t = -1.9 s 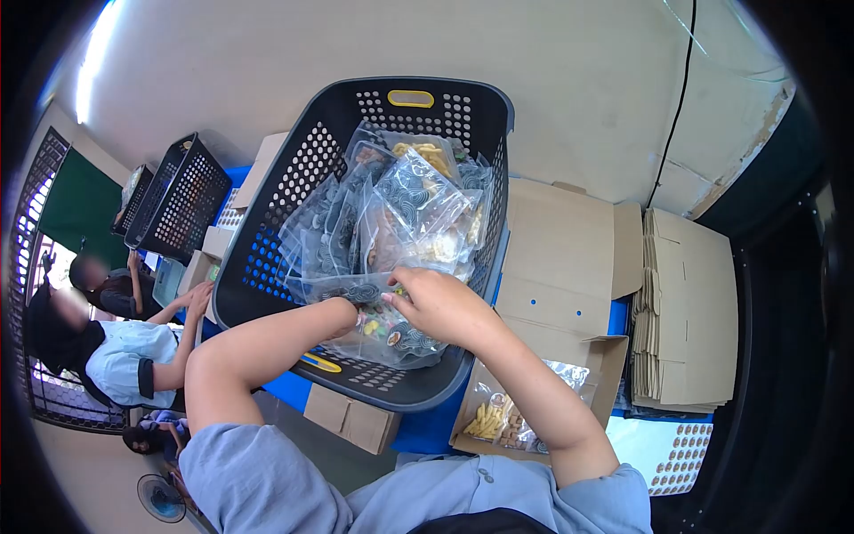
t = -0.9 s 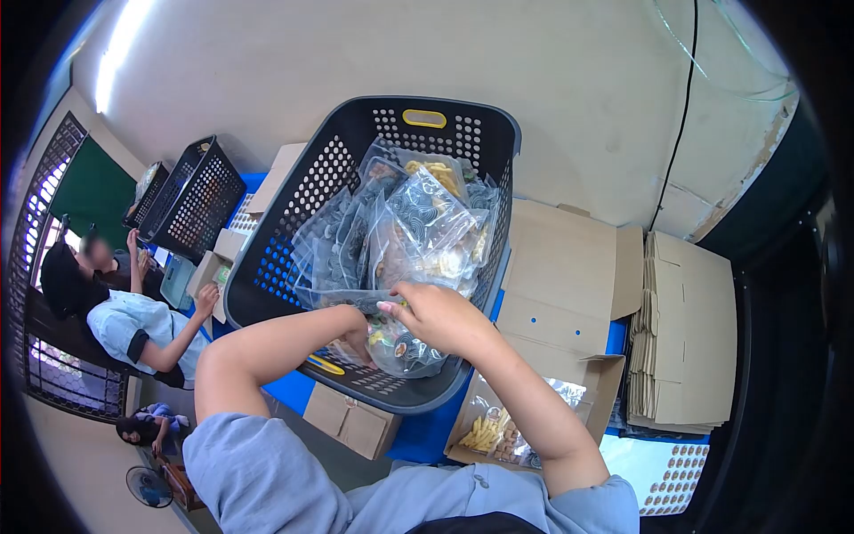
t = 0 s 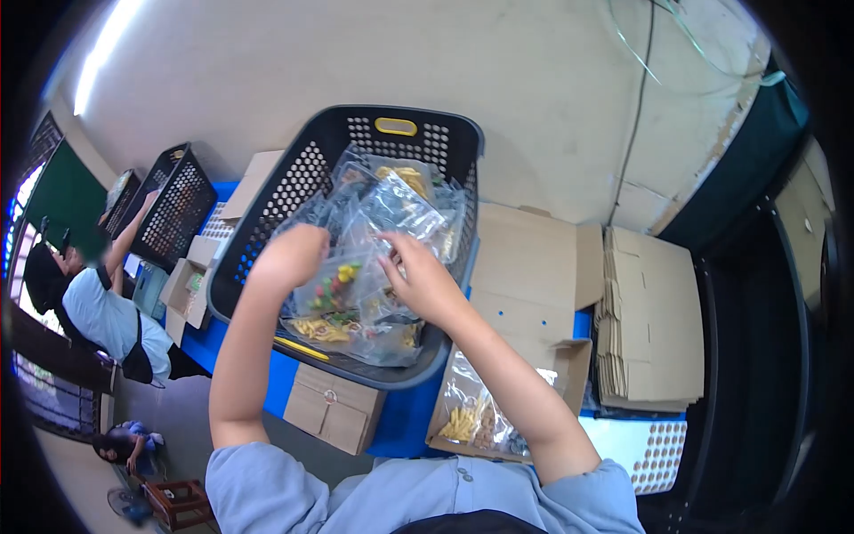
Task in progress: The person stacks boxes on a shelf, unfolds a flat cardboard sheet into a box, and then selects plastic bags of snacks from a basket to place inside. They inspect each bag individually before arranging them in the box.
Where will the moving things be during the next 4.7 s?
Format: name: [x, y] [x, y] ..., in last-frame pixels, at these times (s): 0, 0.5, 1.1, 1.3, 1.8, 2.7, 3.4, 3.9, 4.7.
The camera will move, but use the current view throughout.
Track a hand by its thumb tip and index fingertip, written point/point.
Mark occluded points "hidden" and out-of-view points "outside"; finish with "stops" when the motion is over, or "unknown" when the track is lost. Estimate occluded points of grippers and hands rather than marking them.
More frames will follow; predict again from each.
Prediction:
clear bag of colorful candies: [336, 286] [514, 411] [503, 397] [507, 397] [500, 428] [502, 445] [506, 422] [483, 439] [484, 416]
left hand: [315, 255]/[316, 255] [437, 414]/[461, 419] [457, 390]/[471, 350] [499, 426]/[492, 399] [493, 436]/[491, 419] [493, 459]/[495, 425] [489, 438]/[474, 389] [481, 425]/[483, 412] [500, 454]/[492, 401]
right hand: [385, 262]/[385, 251] [578, 334]/[584, 264] [515, 422]/[513, 416] [516, 428]/[517, 416] [514, 440]/[510, 432] [521, 440]/[518, 435] [533, 426]/[519, 403] [507, 421]/[505, 421] [492, 440]/[489, 419]

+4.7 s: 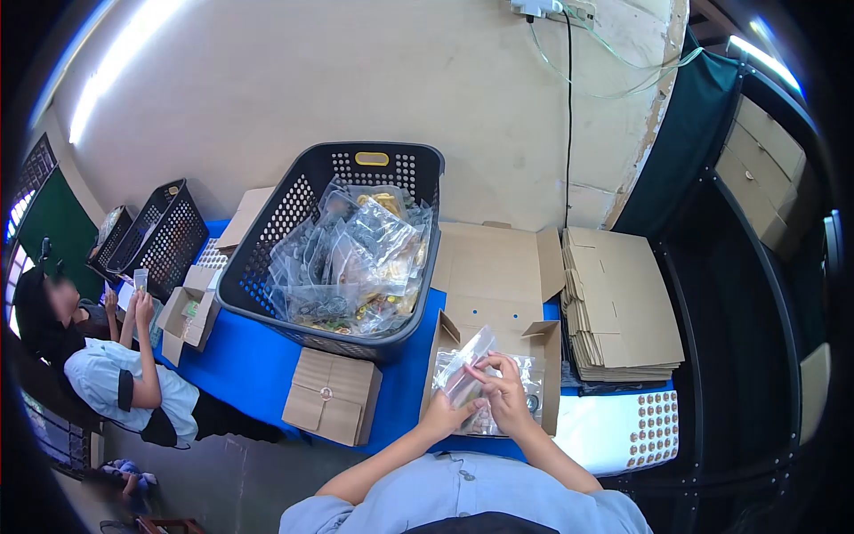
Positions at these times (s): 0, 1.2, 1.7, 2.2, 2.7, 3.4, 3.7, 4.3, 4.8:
clear bag of colorful candies: [466, 370] [474, 368] [473, 383] [471, 357] [475, 382] [472, 391] [464, 398] [477, 422] [498, 410]
left hand: [485, 402]/[471, 361] [478, 385]/[475, 361] [452, 369]/[461, 364] [481, 396]/[470, 365] [474, 384]/[474, 384] [467, 395]/[465, 383] [466, 419]/[463, 398] [482, 437]/[479, 418] [489, 412]/[485, 403]
right hand: [476, 390]/[470, 369] [476, 384]/[473, 366] [500, 365]/[487, 369] [510, 369]/[497, 350] [484, 383]/[481, 382] [482, 394]/[481, 387] [474, 402]/[483, 378] [479, 415]/[482, 392] [511, 423]/[513, 406]

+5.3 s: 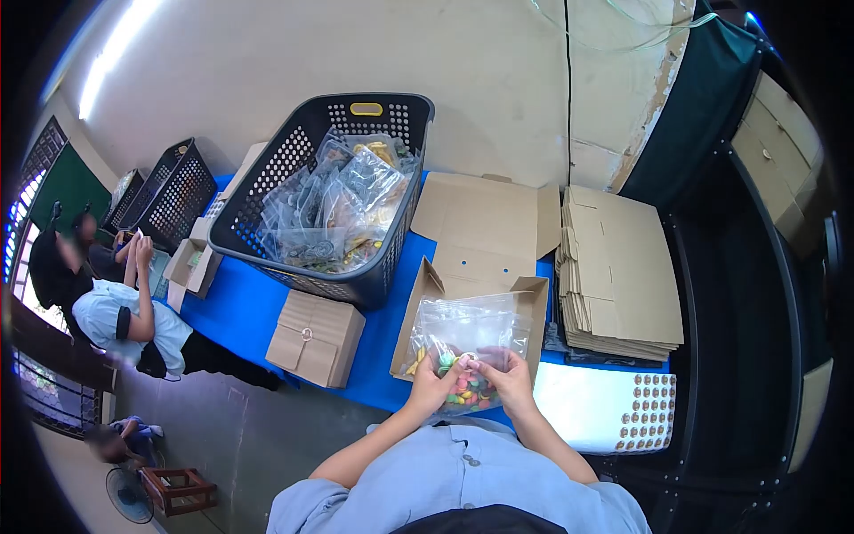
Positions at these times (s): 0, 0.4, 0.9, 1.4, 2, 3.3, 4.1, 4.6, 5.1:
clear bag of colorful candies: [466, 360] [452, 354] [445, 364] [449, 340] [475, 346] [458, 379] [459, 354] [456, 347] [455, 337]
left hand: [465, 364]/[458, 353] [441, 359]/[435, 347] [435, 365]/[426, 349] [440, 352]/[435, 344] [459, 354]/[455, 347] [425, 347]/[450, 348] [455, 357]/[466, 345] [420, 335]/[433, 324] [450, 358]/[457, 332]
right hand: [477, 361]/[479, 355] [459, 357]/[460, 353] [445, 370]/[444, 367] [449, 351]/[447, 348] [479, 359]/[474, 355] [490, 359]/[471, 364] [468, 352]/[482, 325] [497, 339]/[479, 341] [451, 359]/[457, 338]

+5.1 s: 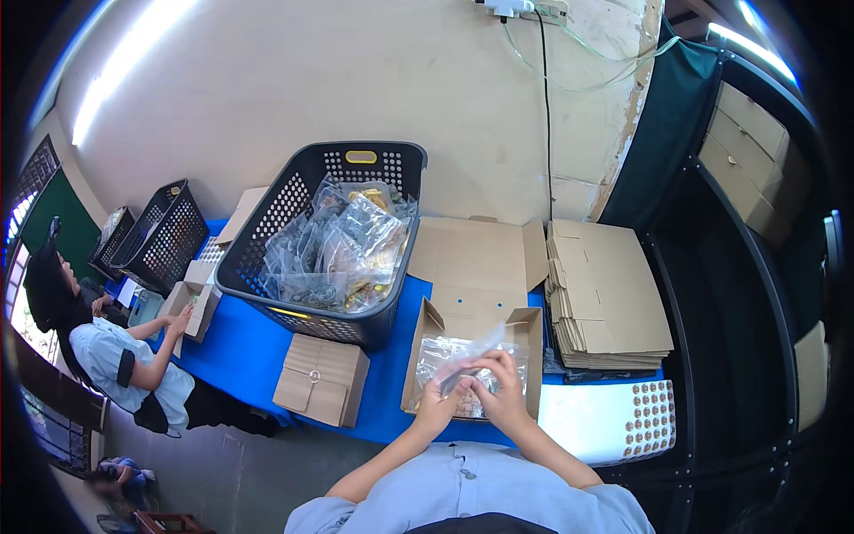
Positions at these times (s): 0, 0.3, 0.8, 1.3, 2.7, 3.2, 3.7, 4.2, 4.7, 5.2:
clear bag of colorful candies: [470, 363] [477, 379] [483, 371] [472, 363] [473, 365] [486, 372] [472, 368] [482, 375] [472, 373] [489, 386]
left hand: [467, 382]/[470, 360] [461, 381]/[472, 375] [480, 392]/[477, 375] [460, 376]/[461, 370] [459, 370]/[459, 368] [489, 395]/[476, 362] [469, 379]/[461, 361] [485, 399]/[474, 368] [465, 378]/[464, 367] [484, 416]/[486, 379]
right hand: [467, 384]/[471, 365] [482, 374]/[497, 352] [534, 331]/[509, 339] [499, 365]/[506, 346] [484, 374]/[483, 364] [485, 377]/[490, 355] [482, 377]/[480, 369] [488, 374]/[492, 358] [480, 382]/[489, 362] [509, 364]/[505, 360]

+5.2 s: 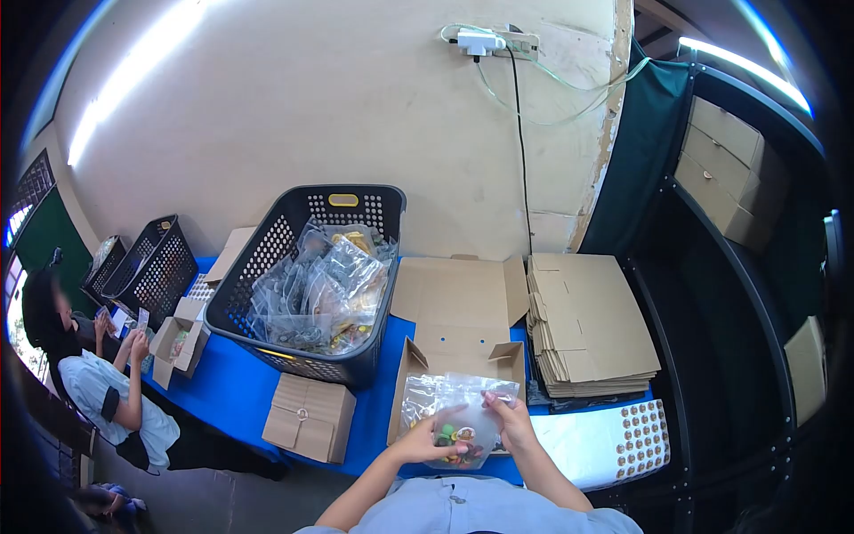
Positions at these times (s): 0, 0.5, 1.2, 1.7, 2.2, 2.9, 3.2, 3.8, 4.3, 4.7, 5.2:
clear bag of colorful candies: [470, 421] [482, 406] [463, 409] [440, 396] [433, 409] [434, 412] [420, 409] stops
clear bag of dark ring snacks: hidden hidden hidden hidden hidden hidden hidden hidden hidden [295, 233] [542, 308]
left hand: [465, 449]/[466, 414] [414, 391]/[401, 370] [416, 394]/[418, 379] [445, 410]/[431, 385] [425, 413]/[405, 385] [402, 416]/[406, 400] [272, 297]/[277, 290] [283, 322]/[285, 321] [286, 318]/[290, 321] [280, 312]/[279, 317] [375, 371]/[382, 364]
right hand: [489, 399]/[484, 395] [511, 380]/[488, 380] [485, 382]/[477, 384] [462, 393]/[460, 373] [445, 420]/[451, 409] [459, 420]/[466, 400] [467, 393]/[486, 364] [309, 277]/[299, 260] [322, 329]/[323, 327] [327, 237]/[327, 235] [526, 350]/[529, 345]

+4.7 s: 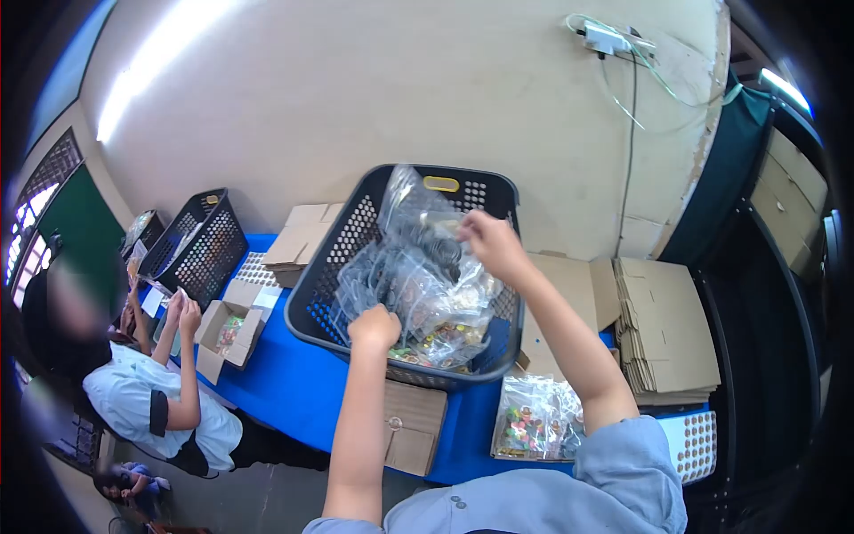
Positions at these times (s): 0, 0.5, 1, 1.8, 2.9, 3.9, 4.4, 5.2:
clear bag of dark ring snacks: [424, 224] [695, 336] [553, 410] [589, 396] [536, 409] [553, 429] [556, 429] [550, 432]
left hand: [388, 314]/[381, 318] [532, 394]/[540, 386] [543, 425]/[550, 402] [542, 415]/[553, 406] [544, 425]/[541, 409] [557, 446]/[557, 425] [555, 425]/[550, 417] [546, 423]/[544, 420]
right hand: [467, 233]/[465, 231] [677, 374]/[681, 370] [588, 443]/[606, 422] [605, 407]/[604, 413] [563, 445]/[567, 420] [568, 423]/[564, 420] [565, 426]/[559, 422] [564, 428]/[557, 427]

